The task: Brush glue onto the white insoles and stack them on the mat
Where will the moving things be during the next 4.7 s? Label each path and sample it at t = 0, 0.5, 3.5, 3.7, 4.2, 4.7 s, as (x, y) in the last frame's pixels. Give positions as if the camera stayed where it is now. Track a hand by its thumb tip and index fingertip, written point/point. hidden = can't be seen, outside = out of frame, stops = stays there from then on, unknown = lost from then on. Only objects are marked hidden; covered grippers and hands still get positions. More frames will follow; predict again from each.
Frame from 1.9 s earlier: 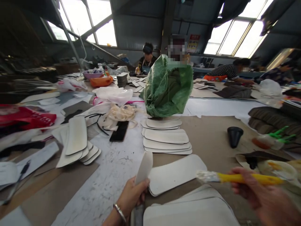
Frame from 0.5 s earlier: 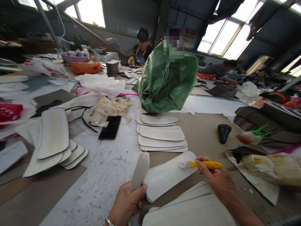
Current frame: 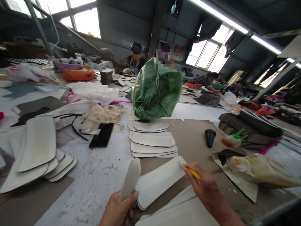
yellow glue brush: (190, 171) (175, 185) (235, 157) (190, 170) (152, 178) (150, 174)
bunch of white strips: (131, 180) (130, 180) (122, 189) (120, 187) (126, 183) (128, 180)
single white strip: hidden hidden (238, 157) (180, 174) (176, 187) (179, 182)
left hand: (138, 190)/(133, 206) (137, 191)/(133, 204) (134, 193)/(130, 200) (132, 192)/(128, 194) (135, 190)/(131, 201) (137, 189)/(133, 199)
right hand: (187, 173)/(184, 169) (174, 185)/(170, 179) (209, 153)/(209, 160) (180, 174)/(191, 179) (153, 193)/(157, 191) (153, 188)/(156, 185)

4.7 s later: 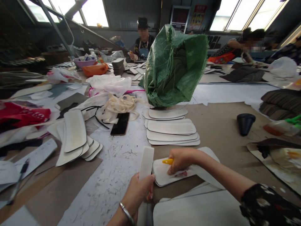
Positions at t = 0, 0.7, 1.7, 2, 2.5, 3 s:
yellow glue brush: (168, 161) (183, 162) (203, 154) (221, 149) (231, 157) (245, 162)
bunch of white strips: (146, 165) (148, 162) (150, 164) (150, 164) (147, 166) (140, 169)
single white strip: (202, 174) (184, 168) (182, 169) (184, 169) (185, 167) (186, 167)
left hand: (155, 175)/(152, 183) (158, 172)/(154, 177) (161, 171)/(154, 185) (160, 171)/(154, 185) (156, 174)/(151, 176) (151, 175)/(146, 178)
right hand: (172, 176)/(175, 173) (188, 173)/(189, 170) (202, 161)/(204, 157) (216, 152)/(221, 156) (221, 154)/(218, 158) (221, 155)/(221, 156)

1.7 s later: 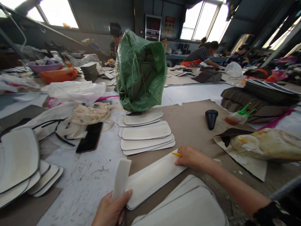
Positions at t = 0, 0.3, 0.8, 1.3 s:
yellow glue brush: (177, 154) (192, 147) (198, 154) (206, 158)
bunch of white strips: (121, 180) (122, 180) (117, 183) (108, 190)
left hand: (132, 186)/(126, 205) (132, 186)/(127, 204) (128, 190)/(123, 193) (121, 195)/(117, 198)
right hand: (177, 162)/(180, 157) (188, 151)/(192, 153) (190, 153)/(189, 157) (186, 155)/(189, 156)

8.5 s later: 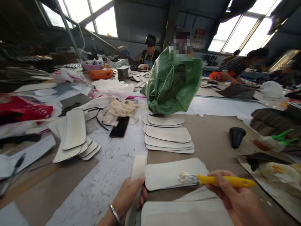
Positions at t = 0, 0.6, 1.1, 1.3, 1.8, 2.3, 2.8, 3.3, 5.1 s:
yellow glue brush: (216, 180) (177, 173) (177, 175) (194, 175) (219, 173) (214, 182) (184, 177) (206, 171) hidden
right hand: (207, 174)/(205, 175) (178, 166)/(179, 168) (176, 168)/(178, 169) (191, 170)/(193, 171) (215, 170)/(214, 170) (207, 182)/(204, 178) (187, 173)/(186, 175) (199, 165)/(202, 168) unknown

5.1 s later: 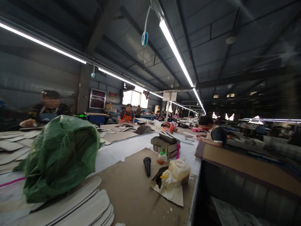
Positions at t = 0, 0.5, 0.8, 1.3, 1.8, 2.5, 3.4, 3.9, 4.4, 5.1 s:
yellow glue brush: hidden hidden (110, 208) outside outside outside outside (121, 225) (125, 222) (130, 218)
single white strip: hidden hidden (100, 220) outside outside outside outside outside outside outside

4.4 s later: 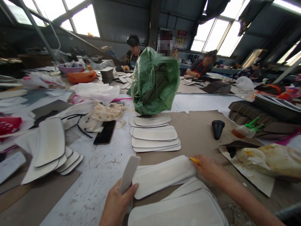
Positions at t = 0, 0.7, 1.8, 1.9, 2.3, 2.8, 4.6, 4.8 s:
yellow glue brush: (193, 159) (204, 162) (245, 213) (240, 211) (243, 191) (160, 171) (195, 177) (179, 185)
bunch of white strips: (129, 175) (112, 177) (110, 198) (109, 200) (123, 171) (133, 170) (132, 174) (131, 175)
white insole: (163, 176) (152, 173) (180, 214) (178, 219) (171, 210) stops
single white strip: (163, 175) (153, 170) (179, 210) (177, 214) (174, 212) (174, 212) hidden hidden
left hand: (138, 182)/(132, 189) (124, 181)/(121, 185) unknown

